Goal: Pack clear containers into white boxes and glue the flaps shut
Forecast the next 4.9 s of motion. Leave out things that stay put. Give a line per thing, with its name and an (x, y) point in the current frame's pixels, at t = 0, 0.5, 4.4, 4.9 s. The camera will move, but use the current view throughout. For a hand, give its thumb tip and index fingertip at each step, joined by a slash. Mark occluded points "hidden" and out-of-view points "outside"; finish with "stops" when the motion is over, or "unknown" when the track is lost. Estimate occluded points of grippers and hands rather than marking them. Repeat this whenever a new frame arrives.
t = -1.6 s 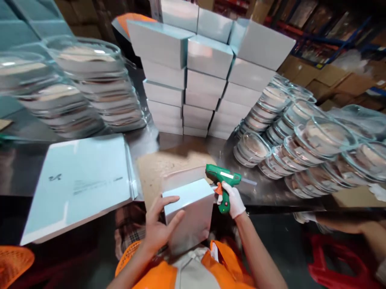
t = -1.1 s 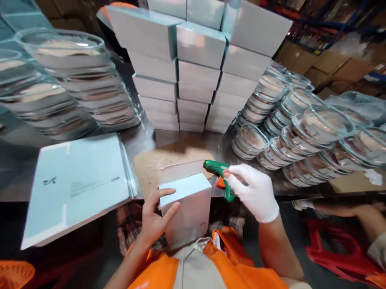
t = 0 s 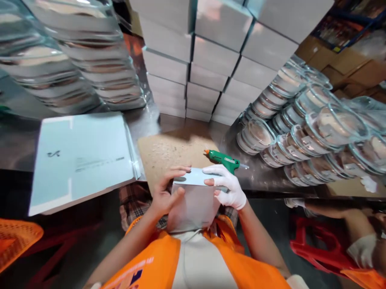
white cardboard box: (193, 201) (188, 201) (209, 178) (202, 182)
clear oval lidded container: (258, 134) (258, 134) (204, 179) hidden
left hand: (182, 190)/(186, 179) (178, 185)/(181, 177) (183, 207)/(187, 179) (188, 208)/(186, 181)
right hand: (212, 194)/(203, 184) (202, 188)/(200, 176) (229, 200)/(231, 167) (236, 168)/(232, 162)

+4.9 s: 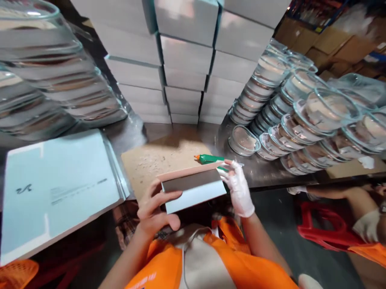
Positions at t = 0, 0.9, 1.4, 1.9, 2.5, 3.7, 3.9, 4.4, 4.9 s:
green hot glue gun: (210, 159) (242, 177) hidden hidden (218, 176) stops
white cardboard box: (193, 193) (192, 201) (190, 204) (186, 203) (195, 212) (184, 179) outside outside outside
white cardboard box: (59, 190) (59, 190) (59, 190) (59, 190) (59, 190) (59, 190) (59, 190) (59, 190) (69, 175)
left hand: (179, 225)/(175, 194) (187, 195)/(180, 188) (191, 198)/(186, 191) (179, 199)/(172, 191) (183, 206)/(176, 197) (105, 170)/(125, 150) (100, 185)/(104, 161) (92, 178)/(73, 164) (7, 175)/outside
right hand: (228, 172)/(224, 165) (229, 194)/(225, 199) unknown

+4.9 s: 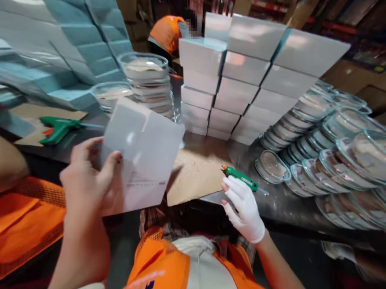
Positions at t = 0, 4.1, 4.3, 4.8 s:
green hot glue gun: (240, 177) (259, 206) (244, 183) (245, 176)
white cardboard box: (140, 159) (203, 214) (204, 213) (209, 215)
left hand: (119, 150)/(104, 141) (198, 206)/(196, 198) (197, 207)/(194, 198) (203, 210)/(196, 196)
right hand: (222, 204)/(217, 191) (242, 206)/(241, 208) (242, 182)/(236, 195) (229, 191)/(225, 183)

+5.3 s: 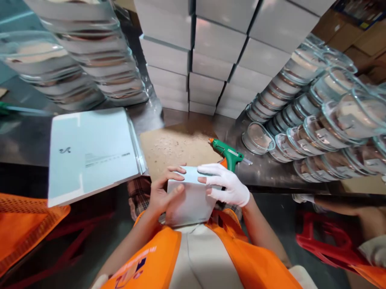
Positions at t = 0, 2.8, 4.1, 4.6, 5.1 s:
green hot glue gun: (228, 153) (228, 153) (254, 161) (247, 162) (242, 163)
white cardboard box: (191, 197) (207, 167) (199, 181) (198, 184) (196, 183)
clear oval lidded container: (258, 138) (206, 169) hidden hidden hidden
left hand: (183, 185)/(182, 182) (189, 197)/(191, 179) (193, 173)/(189, 166) (197, 179)/(193, 170) (191, 178)/(186, 170)
right hand: (204, 192)/(195, 183) (227, 192)/(220, 164) (233, 178)/(225, 173) unknown

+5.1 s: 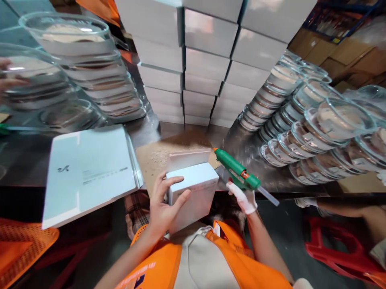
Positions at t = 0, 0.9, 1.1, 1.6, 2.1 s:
green hot glue gun: (236, 169) (225, 159) (225, 159) (225, 159) hidden
white cardboard box: (192, 193) (194, 204) (194, 202) (192, 203) (198, 181)
left hand: (187, 188)/(182, 180) (178, 184)/(162, 168) (184, 187)/(178, 182) (181, 185)/(179, 184) (181, 196)/(166, 162)
right hand: (226, 179)/(225, 182) (230, 196)/(209, 175) (211, 195)/(202, 179) (210, 192)/(208, 182) (229, 160)/(227, 145)

